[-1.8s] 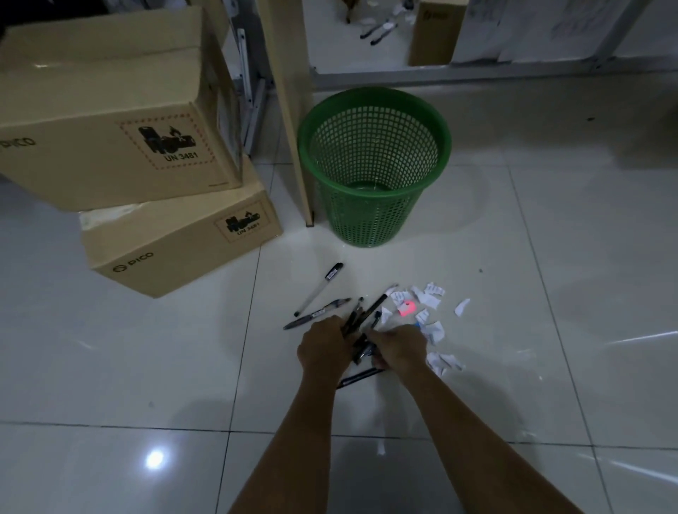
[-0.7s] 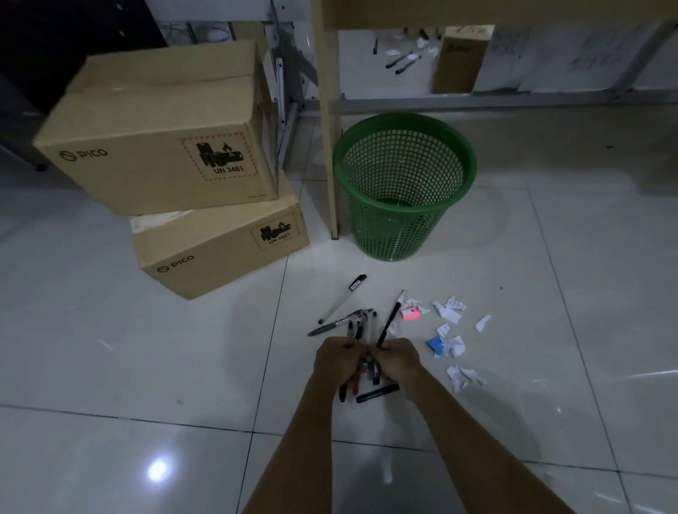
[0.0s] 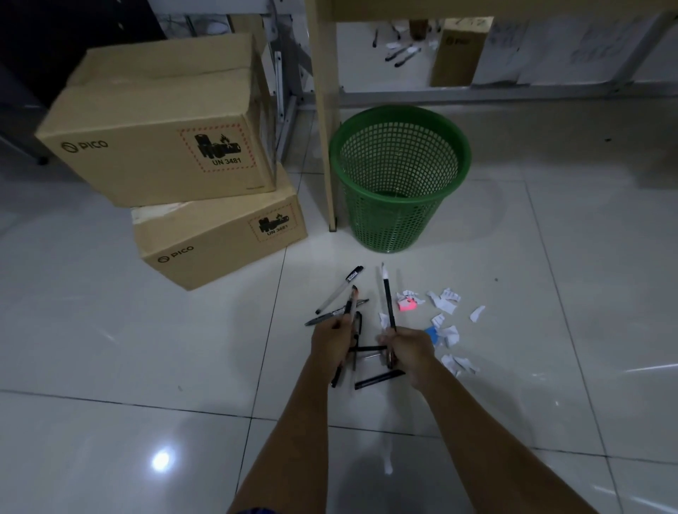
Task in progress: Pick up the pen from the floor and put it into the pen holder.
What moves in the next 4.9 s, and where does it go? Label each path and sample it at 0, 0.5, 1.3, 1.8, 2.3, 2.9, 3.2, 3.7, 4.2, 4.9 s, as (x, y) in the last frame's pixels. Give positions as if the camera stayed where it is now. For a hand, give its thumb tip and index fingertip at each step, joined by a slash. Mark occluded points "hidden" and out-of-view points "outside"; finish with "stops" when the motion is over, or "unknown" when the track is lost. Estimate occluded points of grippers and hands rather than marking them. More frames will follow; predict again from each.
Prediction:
bunch of red and black pens: (345, 334) (343, 319) hidden hidden hidden hidden hidden hidden hidden hidden
right hand: (380, 343)/(378, 341) (396, 340)/(387, 336) unknown

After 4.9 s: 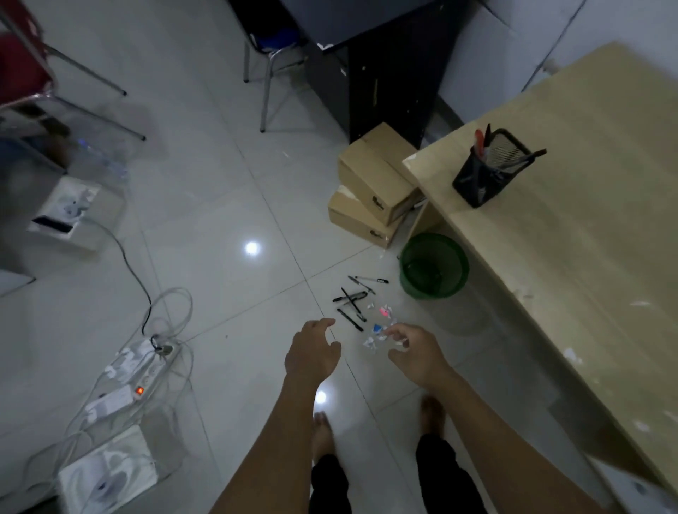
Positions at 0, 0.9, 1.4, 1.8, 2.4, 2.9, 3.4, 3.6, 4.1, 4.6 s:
bunch of clear pens with black grips: (351, 298) (351, 298) (351, 298) (342, 314) (344, 317) (334, 305) (331, 308) (331, 307) (339, 316) (399, 231)
thick black pen and clear pen bunch: (351, 319) (351, 319) (347, 321) (347, 329) (346, 330) (346, 323) (354, 313) (357, 309) (364, 323) (440, 279)
left hand: (336, 342)/(333, 319) (335, 322)/(334, 310) (338, 317)/(337, 313) (341, 327)/(329, 323) (339, 319)/(333, 318) (327, 313)/(326, 312) (331, 311)/(334, 312) (332, 311)/(336, 312) (338, 326)/(346, 324) (388, 255)/(402, 264)
right hand: (391, 355)/(383, 337) (367, 327)/(366, 317) (348, 324)/(353, 311) (347, 329)/(352, 322) (347, 330)/(352, 327) (349, 325)/(353, 326) (353, 315)/(353, 318) (354, 312)/(354, 312) (362, 325)/(362, 327) (446, 276)/(436, 295)

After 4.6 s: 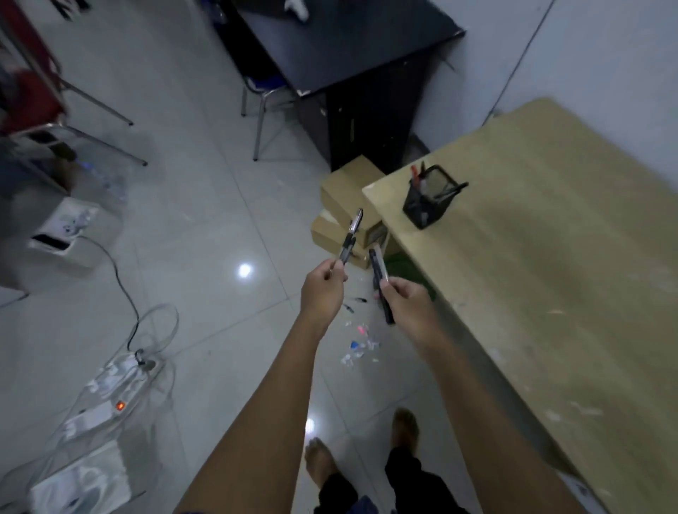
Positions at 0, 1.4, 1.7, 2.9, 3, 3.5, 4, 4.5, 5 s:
bunch of clear pens with black grips: (349, 242) hidden (435, 188) stops
thick black pen and clear pen bunch: (381, 283) hidden (442, 190) stops
thin black pen: (314, 329) (314, 329) (314, 329) (314, 329) (313, 333) (319, 323) (321, 313) (326, 320) (341, 310)
pair of grey and clear pens: (353, 303) (353, 303) (353, 303) (353, 303) (345, 298) (339, 303) (335, 303) (333, 324) (346, 318)
left hand: (338, 261)/(349, 269) (410, 193)/(405, 173) (326, 285)/(326, 271) (317, 326)/(305, 330) (321, 325)/(308, 326) (324, 324)/(314, 316) (321, 311)/(324, 315) (326, 324)/(326, 320) (339, 313)/(339, 310)
right hand: (384, 280)/(375, 296) (426, 184)/(423, 180) (352, 281)/(348, 276) (338, 309)/(345, 299) (342, 302)/(348, 290) (338, 308)/(344, 305) (332, 306)/(337, 304) (329, 324)/(329, 323) (343, 316)/(340, 315)

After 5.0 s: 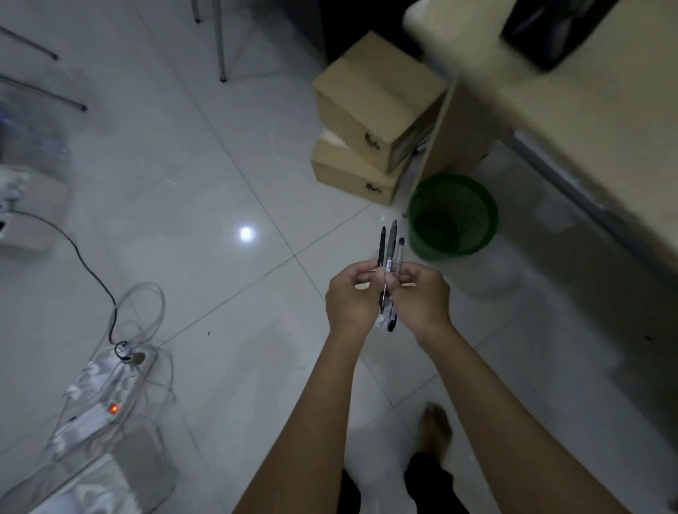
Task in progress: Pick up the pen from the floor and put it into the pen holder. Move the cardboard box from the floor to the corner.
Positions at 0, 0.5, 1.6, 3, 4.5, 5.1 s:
thin black pen: (381, 263) outside outside outside hidden hidden
pair of grey and clear pens: (393, 276) outside outside outside stops
brown PICO cardboard box: (379, 101) (379, 101) (379, 101) (379, 101) (379, 101) (389, 118)
left hand: (380, 269)/(378, 263) (605, 15)/outside outside outside (300, 92)/(310, 83) (336, 72)/(326, 71)
right hand: (388, 272)/(385, 272) outside outside outside (349, 108)/(361, 120) (393, 117)/(395, 128)

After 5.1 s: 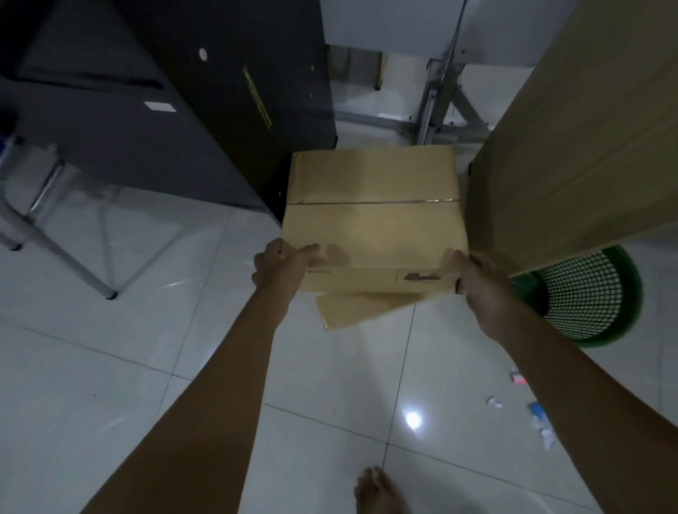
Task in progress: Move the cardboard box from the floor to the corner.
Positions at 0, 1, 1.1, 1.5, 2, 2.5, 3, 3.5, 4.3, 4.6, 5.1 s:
brown PICO cardboard box: (374, 219) hidden hidden hidden hidden hidden hidden hidden outside outside outside
left hand: (316, 241)/(283, 238) outside unknown
right hand: (453, 249)/(452, 254) outside unknown

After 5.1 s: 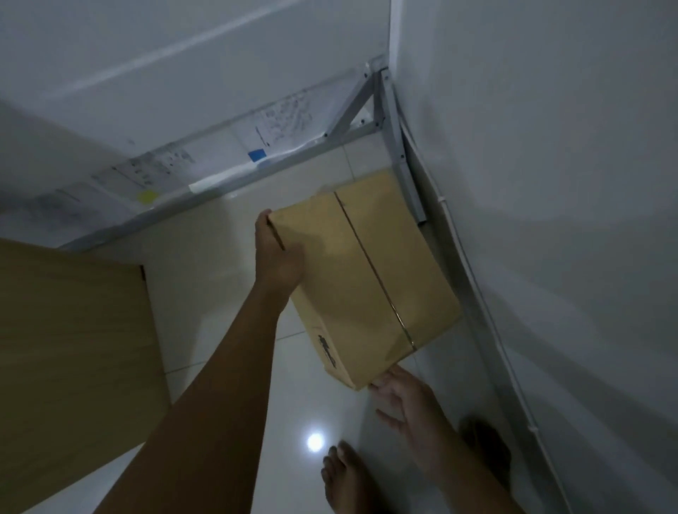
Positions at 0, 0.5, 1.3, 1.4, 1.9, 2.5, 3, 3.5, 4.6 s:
brown PICO cardboard box: (362, 278) (363, 245) (356, 172) (356, 172) (365, 182) (365, 182) (365, 182) (365, 182) hidden
left hand: (293, 243)/(269, 211) (375, 334)/(350, 286) (336, 249)/(345, 203) (339, 249)/(344, 203) (351, 260)/(353, 243) unknown
right hand: (380, 386)/(371, 362) (423, 324)/(406, 296) (405, 215)/(389, 198) (405, 215)/(389, 199) (406, 264)/(396, 243) unknown

